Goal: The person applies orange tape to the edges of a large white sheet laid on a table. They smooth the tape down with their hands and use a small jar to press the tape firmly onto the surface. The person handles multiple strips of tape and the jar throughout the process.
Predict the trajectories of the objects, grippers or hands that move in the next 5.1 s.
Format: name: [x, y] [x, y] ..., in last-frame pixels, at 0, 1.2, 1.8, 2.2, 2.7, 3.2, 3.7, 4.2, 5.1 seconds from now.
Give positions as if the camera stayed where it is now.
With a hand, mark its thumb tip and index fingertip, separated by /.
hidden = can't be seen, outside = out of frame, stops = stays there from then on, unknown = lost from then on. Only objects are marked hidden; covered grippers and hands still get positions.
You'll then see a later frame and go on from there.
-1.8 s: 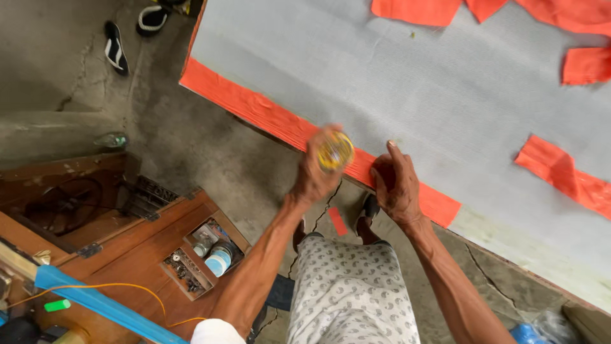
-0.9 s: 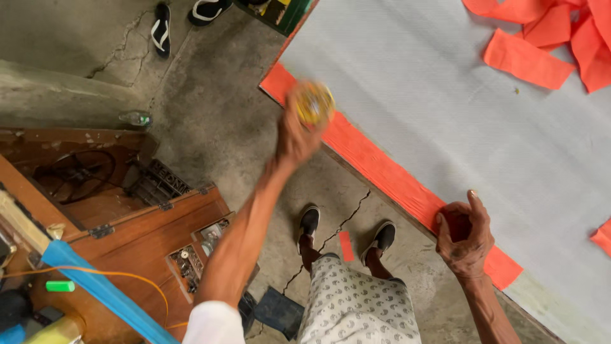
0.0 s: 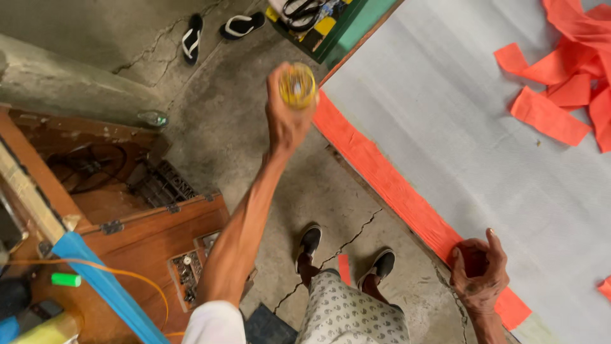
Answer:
small glass jar of glue: [297, 89] [374, 182] [417, 246] [429, 240] [434, 231] [510, 324] [503, 314] [436, 264] [324, 128]
yellow jar lid: [298, 86] [378, 182] [421, 246] [435, 240] [440, 232] [519, 329] [512, 318] [441, 267] [324, 124]
left hand: [315, 94]/[290, 70] [389, 183]/[364, 157] [423, 251]/[422, 227] [437, 246]/[423, 216] [441, 238]/[429, 207] [496, 317]/[514, 294] [496, 321]/[508, 288] [448, 272]/[436, 241] [335, 130]/[318, 102]
right hand: [459, 247]/[493, 230] [490, 227]/[522, 202] [369, 164]/[375, 83] [381, 151]/[389, 80] [472, 198]/[492, 140] [474, 220]/[495, 147] [472, 225]/[497, 155] [486, 220]/[519, 184] [452, 226]/[466, 198]

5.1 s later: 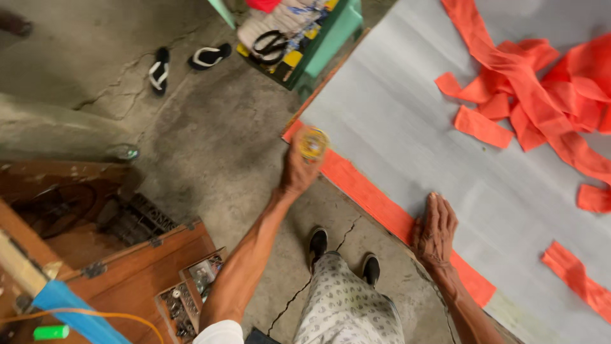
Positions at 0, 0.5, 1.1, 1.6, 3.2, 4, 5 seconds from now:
small glass jar of glue: [312, 145] [305, 182] [511, 254] [516, 260] stops
yellow jar lid: [313, 143] [309, 181] [522, 258] [529, 265] stops
long orange tape strip: [582, 282] [582, 282] [582, 282] [582, 282] outside outside outside
left hand: [321, 145]/[305, 122] [312, 177]/[295, 159] [505, 256]/[515, 228] [464, 257]/[444, 211] [458, 278]/[462, 272] outside outside/[595, 338]
right hand: [423, 220]/[433, 197] [423, 247]/[438, 227] outside [518, 328]/[559, 325] outside outside outside

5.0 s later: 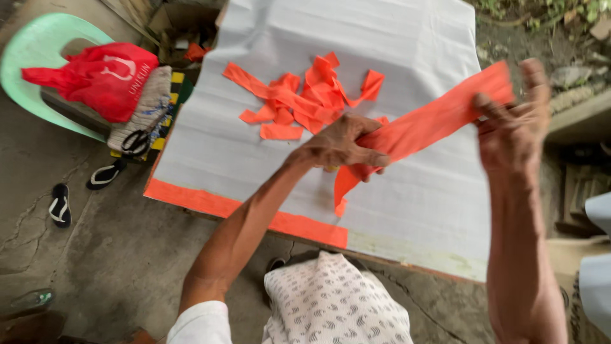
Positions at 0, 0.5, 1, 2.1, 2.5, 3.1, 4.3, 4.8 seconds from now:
large white sheet with orange edging: [339, 124] [339, 124] [339, 124] [339, 124] [392, 91] [407, 60] [380, 55] [380, 55]
long orange tape strip: [420, 127] [422, 184] [398, 165] [445, 132] stops
left hand: [380, 163]/[369, 156] [312, 190]/[321, 179] [291, 135]/[294, 136] [262, 132]/[265, 130] [225, 134]/[210, 114] [245, 146]/[225, 124] [255, 115]/[255, 109] [245, 15]/[243, 8]
right hand: [482, 98]/[526, 64] [534, 182]/[552, 171] [496, 193]/[513, 167] [488, 200]/[505, 191] [457, 228]/[483, 224] [379, 202]/[405, 208] [352, 206]/[377, 212] [294, 212]/[312, 230]

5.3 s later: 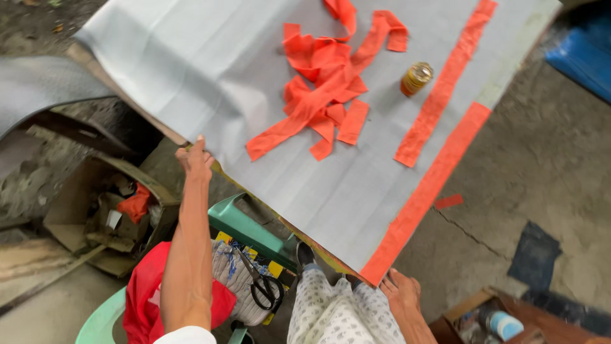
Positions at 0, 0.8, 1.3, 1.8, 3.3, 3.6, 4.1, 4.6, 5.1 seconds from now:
small glass jar of glue: [415, 79] [415, 79] [415, 79] [415, 79] [415, 79] [415, 79] [415, 79] [429, 66] [442, 77]
yellow jar lid: [421, 73] [421, 73] [421, 73] [421, 73] [421, 73] [421, 73] [421, 73] [433, 61] [448, 73]
large white sheet with orange edging: [305, 105] [322, 42] [317, 47] [323, 45] [342, 50] [341, 49] [327, 50] [340, 35] [334, 42]
left hand: [202, 138]/[189, 146] [196, 71]/[182, 49] [188, 68]/[175, 52] [174, 65]/[155, 44] [162, 63]/[148, 47] [180, 81]/[160, 79] [264, 161]/[265, 155] [269, 168]/[267, 159] [241, 130]/[237, 124]
right hand: [394, 272]/[410, 279] [368, 263]/[392, 276] [375, 249]/[409, 265] [370, 258]/[405, 263] [344, 268]/[363, 269] [346, 267]/[369, 265] [372, 264]/[405, 240] [419, 63]/[466, 43] [413, 201]/[438, 215]

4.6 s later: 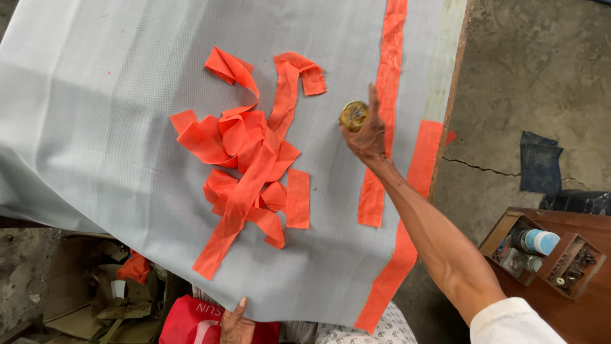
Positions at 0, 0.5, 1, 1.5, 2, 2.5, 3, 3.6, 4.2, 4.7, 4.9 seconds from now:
small glass jar of glue: [353, 118] [373, 117] [373, 117] [373, 117] [373, 117] [373, 117] [341, 121] [311, 156] stops
yellow jar lid: [354, 116] [377, 114] [377, 114] [377, 114] [377, 114] [377, 114] [342, 117] [314, 154] stops
large white sheet with orange edging: [239, 143] [238, 141] [253, 127] [261, 123] [252, 139] [240, 145] [229, 148] [209, 155] [157, 199] [151, 213] [150, 219]
pile of orange tape strips: [250, 153] [250, 153] [250, 153] [250, 153] [250, 153] [250, 153] [250, 153] [250, 153] [187, 196] [189, 176] [197, 174]
left hand: [244, 301]/[239, 284] [192, 278]/[186, 268] [133, 265]/[124, 257] [113, 274]/[106, 271] [121, 278]/[118, 278] [133, 300]/[133, 305] [138, 307]/[137, 309] [55, 274]/[54, 275] outside outside outside
right hand: [341, 123]/[380, 83] [414, 268]/[448, 265] [378, 306]/[404, 297] [375, 320]/[401, 303] [374, 334]/[392, 312] [428, 314]/[447, 281] [336, 132]/[361, 70] [278, 241]/[253, 214] [218, 178]/[183, 158] [229, 229]/[189, 214] [221, 173]/[195, 146]

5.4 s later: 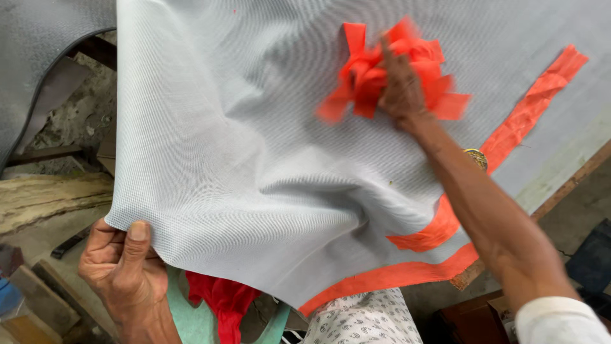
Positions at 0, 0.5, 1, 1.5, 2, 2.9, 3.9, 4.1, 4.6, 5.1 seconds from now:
small glass jar of glue: [475, 161] [475, 161] [475, 161] [475, 161] [455, 220] [453, 225] outside outside outside outside
yellow jar lid: [476, 160] [476, 160] [476, 160] [476, 160] [455, 218] [453, 223] outside outside outside outside
large white sheet with orange edging: [315, 134] [341, 142] [335, 127] [402, 68] stops
long orange tape strip: [501, 141] [501, 141] [501, 141] [483, 214] [518, 247] [541, 250] outside stops
pile of orange tape strips: [391, 76] [426, 99] [452, 140] stops
left hand: [140, 227]/[134, 219] [178, 240]/[173, 232] [197, 230]/[186, 224] [226, 206]/[210, 193] [486, 267]/[476, 220] [502, 247]/[489, 224] outside outside outside outside
right hand: [374, 92]/[368, 49] [480, 147]/[509, 108] [518, 159]/[566, 114] outside [554, 294]/[573, 276] outside outside outside outside outside

